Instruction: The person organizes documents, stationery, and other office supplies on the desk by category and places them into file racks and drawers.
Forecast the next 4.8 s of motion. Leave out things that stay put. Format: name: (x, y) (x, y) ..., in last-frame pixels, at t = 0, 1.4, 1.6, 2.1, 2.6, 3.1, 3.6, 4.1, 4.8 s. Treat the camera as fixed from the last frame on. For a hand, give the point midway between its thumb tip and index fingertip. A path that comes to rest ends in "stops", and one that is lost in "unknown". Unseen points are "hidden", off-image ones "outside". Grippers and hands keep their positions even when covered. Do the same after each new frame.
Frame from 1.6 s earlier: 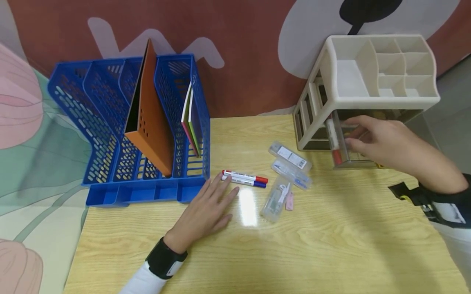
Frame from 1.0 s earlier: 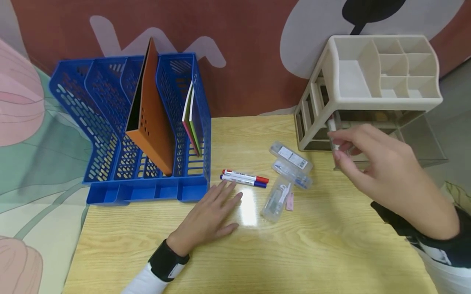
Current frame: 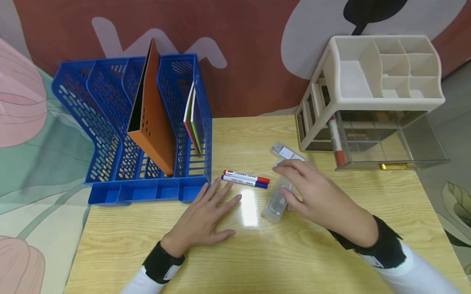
blue-capped white marker: (244, 182) (244, 182) (238, 181) (237, 183) (237, 184) (247, 179) (263, 171) (295, 168) (353, 159)
left hand: (240, 215) (237, 211) (238, 211) (239, 211) (239, 210) (238, 209) (239, 208) (243, 208) (250, 205)
right hand: (280, 179) (250, 184) (251, 182) (250, 185) (250, 186) (254, 184) (269, 180) (295, 176) (355, 166)

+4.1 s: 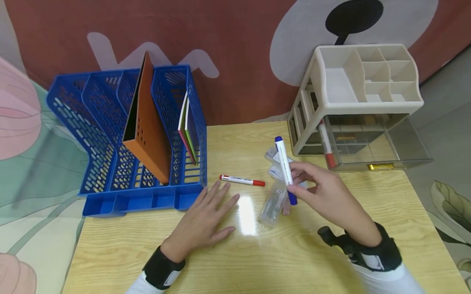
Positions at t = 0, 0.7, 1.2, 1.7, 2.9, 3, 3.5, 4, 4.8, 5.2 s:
blue-capped white marker: (286, 170) (340, 160) (361, 149) (367, 142) (342, 139) (341, 139) stops
right hand: (288, 179) (344, 167) (369, 153) (373, 140) (343, 139) (342, 140) (341, 137) (339, 136) (278, 173) (261, 176)

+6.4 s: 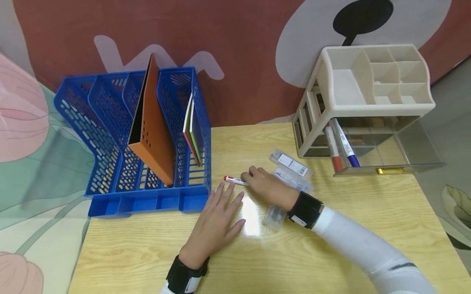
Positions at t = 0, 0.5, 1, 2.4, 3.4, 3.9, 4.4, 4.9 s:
red-capped white marker: (240, 181) (245, 180) (252, 176) (301, 181) (368, 176) (396, 152) (395, 147) (377, 139)
right hand: (249, 181) (251, 181) (258, 181) (305, 188) (376, 178) (398, 149) (392, 140) (380, 136)

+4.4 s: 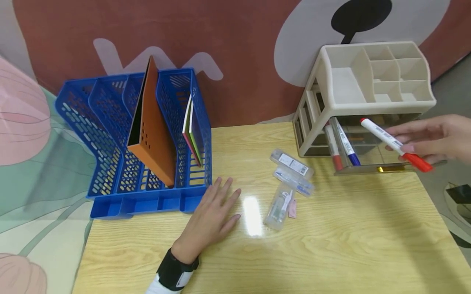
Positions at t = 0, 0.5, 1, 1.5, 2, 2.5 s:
red-capped white marker: (395, 145) (378, 138) (366, 140) (356, 141) (351, 137) (351, 137)
left hand: (242, 204) (246, 208) (253, 211) (252, 211) (251, 210) (254, 208)
right hand: (392, 139) (380, 134) (364, 137) (355, 137) (358, 133) (373, 139)

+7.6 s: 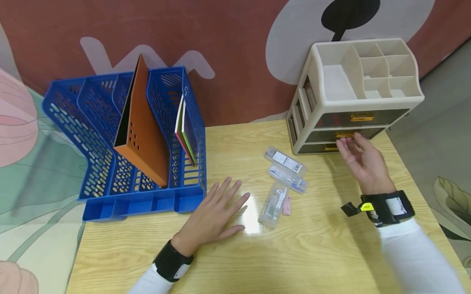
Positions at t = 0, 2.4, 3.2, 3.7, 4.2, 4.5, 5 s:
smoky transparent drawer with gold handle: (344, 135) (356, 156) stops
clear plastic stationery case: (273, 205) (273, 205) (273, 205) (278, 202) (280, 197) (275, 191) (252, 180)
left hand: (248, 212) (248, 207) (270, 203) (282, 208) (276, 207) (270, 202) (252, 190)
right hand: (358, 135) (373, 177) (337, 186) (317, 191) (308, 194) (304, 195) (293, 200)

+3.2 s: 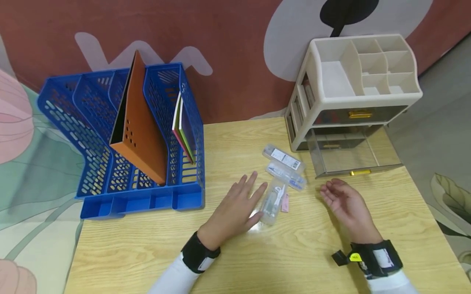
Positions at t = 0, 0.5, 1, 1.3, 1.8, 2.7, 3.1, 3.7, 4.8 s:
clear plastic stationery case: (272, 202) (276, 200) (278, 195) (273, 188) (250, 178) (241, 170) stops
small pink eraser: (285, 203) (285, 203) (285, 203) (285, 203) (285, 203) hidden hidden hidden (339, 159)
left hand: (268, 200) (280, 205) (274, 204) (269, 199) (250, 188) (244, 181) (249, 185) (247, 193) (244, 206)
right hand: (335, 183) (315, 189) (306, 192) (302, 193) (291, 197) (282, 203) (285, 203) (290, 198) (339, 156)

